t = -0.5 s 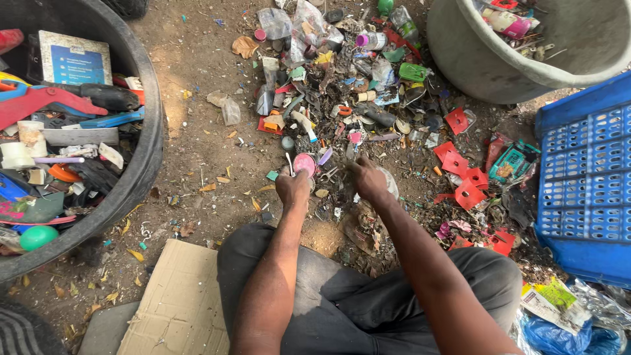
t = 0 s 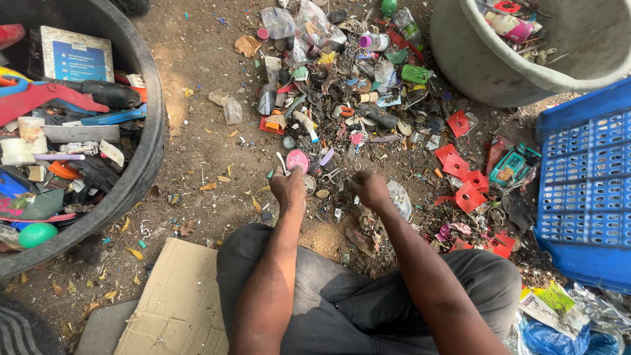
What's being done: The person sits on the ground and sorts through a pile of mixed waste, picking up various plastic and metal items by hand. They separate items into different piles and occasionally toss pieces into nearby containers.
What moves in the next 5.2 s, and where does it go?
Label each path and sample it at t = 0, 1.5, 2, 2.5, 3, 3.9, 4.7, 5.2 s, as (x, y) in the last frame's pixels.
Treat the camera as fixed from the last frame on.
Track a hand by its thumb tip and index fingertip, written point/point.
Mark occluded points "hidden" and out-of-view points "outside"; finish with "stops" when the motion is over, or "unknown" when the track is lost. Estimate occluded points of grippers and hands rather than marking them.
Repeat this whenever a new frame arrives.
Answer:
pink round lid: (297, 161) (443, 119) hidden hidden hidden hidden hidden hidden
white plastic handle piece: (281, 163) (305, 166) (295, 157) (301, 157) (313, 181) (245, 154) (269, 150) (261, 152)
crushed clear plastic cup: (399, 199) (399, 199) (399, 199) (399, 199) (437, 190) (265, 169) (291, 170) (283, 169)
left hand: (297, 166)/(293, 163) (312, 159)/(318, 165) (307, 161)/(309, 167) (313, 162)/(314, 169) (300, 158)/(323, 165) (266, 155)/(265, 154) (286, 158)/(287, 157) (279, 158)/(279, 158)
right hand: (353, 185)/(354, 184) (454, 119)/(443, 125) (365, 221)/(367, 197) (476, 191)/(489, 169) (432, 188)/(437, 185) (359, 189)/(353, 187) (360, 183)/(357, 189) (346, 174)/(348, 163)

